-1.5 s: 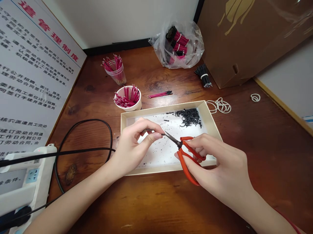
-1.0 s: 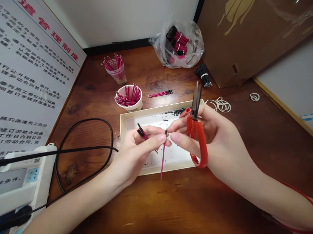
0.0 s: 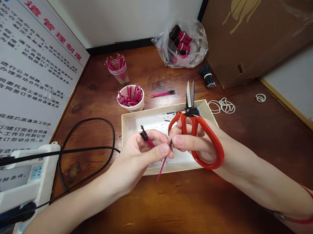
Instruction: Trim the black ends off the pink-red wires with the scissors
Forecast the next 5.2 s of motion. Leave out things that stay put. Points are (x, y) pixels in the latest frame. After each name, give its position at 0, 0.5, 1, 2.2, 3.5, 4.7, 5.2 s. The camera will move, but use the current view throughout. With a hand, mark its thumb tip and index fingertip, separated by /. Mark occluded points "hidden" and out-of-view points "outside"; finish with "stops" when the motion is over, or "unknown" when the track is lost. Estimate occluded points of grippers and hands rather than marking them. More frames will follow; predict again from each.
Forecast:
red-handled scissors: (195, 124) (194, 124) (193, 124) (188, 145) (185, 147) stops
pink-red wire with black end: (164, 161) (168, 169) (168, 172) (164, 129) (163, 131) stops
small bunch of pink-red wires: (150, 143) (152, 149) (152, 149) (137, 137) (136, 138) stops
left hand: (179, 144)/(170, 149) (176, 142)/(170, 155) (176, 145)/(173, 152) (162, 130)/(168, 129) (159, 130)/(169, 130) (159, 131)/(167, 133) (160, 131)/(167, 132)
right hand: (166, 144)/(180, 136) (165, 145)/(178, 136) (166, 144)/(178, 134) (191, 145)/(190, 144) (189, 148)/(187, 148) stops

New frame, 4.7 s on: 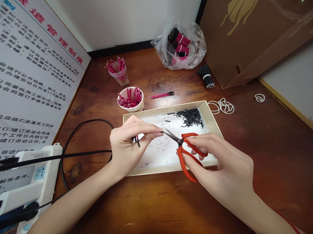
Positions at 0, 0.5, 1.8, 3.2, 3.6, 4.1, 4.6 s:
small bunch of pink-red wires: (135, 140) (135, 140) (136, 141) (139, 140) (137, 141) (140, 138) (142, 140)
right hand: (188, 149)/(186, 147) (187, 148)/(188, 147) (187, 148)/(187, 150) (188, 148)/(190, 149) (186, 149)/(188, 151) (189, 148)/(193, 150) (189, 149)/(190, 150)

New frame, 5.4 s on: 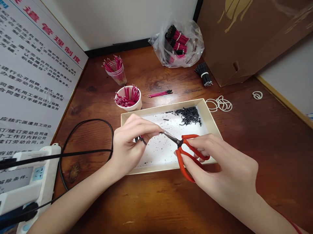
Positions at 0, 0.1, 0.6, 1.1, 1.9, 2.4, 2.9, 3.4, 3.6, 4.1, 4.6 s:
left hand: (149, 130)/(165, 135) (150, 129)/(165, 135) (151, 130)/(165, 135) (152, 129)/(166, 136) (158, 131)/(167, 135) (155, 130)/(166, 136) (155, 129)/(165, 136) (154, 129)/(165, 137) (155, 130)/(165, 137) (160, 131)/(165, 134) (159, 132)/(166, 135)
right hand: (186, 147)/(186, 149) (186, 146)/(186, 149) (186, 147)/(189, 148) (186, 148)/(187, 150) (186, 146)/(189, 152) (187, 149)/(188, 152) (191, 145)/(194, 150) (187, 147)/(188, 150) (187, 146)/(189, 149) (189, 147)/(195, 153) (189, 148)/(192, 154)

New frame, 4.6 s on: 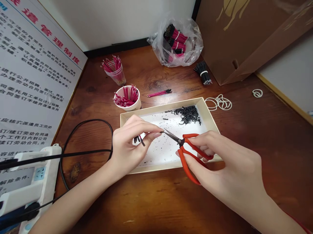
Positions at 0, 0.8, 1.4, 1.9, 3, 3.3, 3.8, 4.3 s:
red-handled scissors: (186, 149) (189, 145) (189, 144) (194, 143) (179, 82) (177, 88) (169, 105) (173, 123)
pink-red wire with black end: (162, 132) (156, 156) (153, 157) (152, 157) (164, 90) hidden hidden hidden
small bunch of pink-red wires: (138, 139) (130, 135) (128, 135) (130, 135) (147, 120) (149, 123) (150, 125) (142, 125)
left hand: (158, 132)/(165, 135) (167, 133)/(158, 137) (169, 147)/(155, 142) (170, 147)/(155, 142) (151, 119)/(160, 117) (157, 120)/(162, 117) (161, 122)/(163, 123) (163, 126)/(162, 123)
right hand: (188, 147)/(191, 153) (189, 143)/(196, 151) (188, 143)/(192, 149) (184, 143)/(194, 143) (171, 76)/(176, 77) (169, 85)/(172, 84) (148, 111)/(168, 98) (149, 128)/(173, 119)

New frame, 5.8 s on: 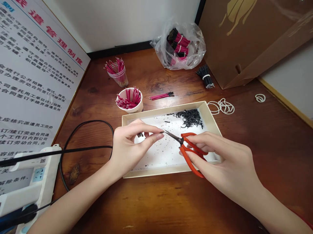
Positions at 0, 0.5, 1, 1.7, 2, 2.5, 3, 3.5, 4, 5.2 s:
right hand: (187, 147)/(186, 148) (187, 147)/(188, 147) (187, 148)/(188, 149) (189, 148)/(188, 149) (185, 150)/(189, 152) (184, 150)/(187, 152) (186, 149)/(188, 153) (187, 150)/(190, 155) (185, 150)/(188, 154) (185, 152)/(193, 158)

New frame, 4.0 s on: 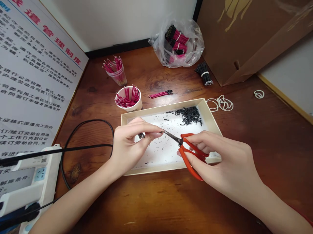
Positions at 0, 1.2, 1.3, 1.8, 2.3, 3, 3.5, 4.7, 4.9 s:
right hand: (185, 147)/(187, 150) (184, 148)/(192, 154) (184, 148)/(192, 154) (185, 148)/(189, 151) (186, 147)/(192, 153) (185, 149)/(190, 153) (185, 150)/(192, 155) (186, 149)/(190, 152) (187, 149)/(190, 151)

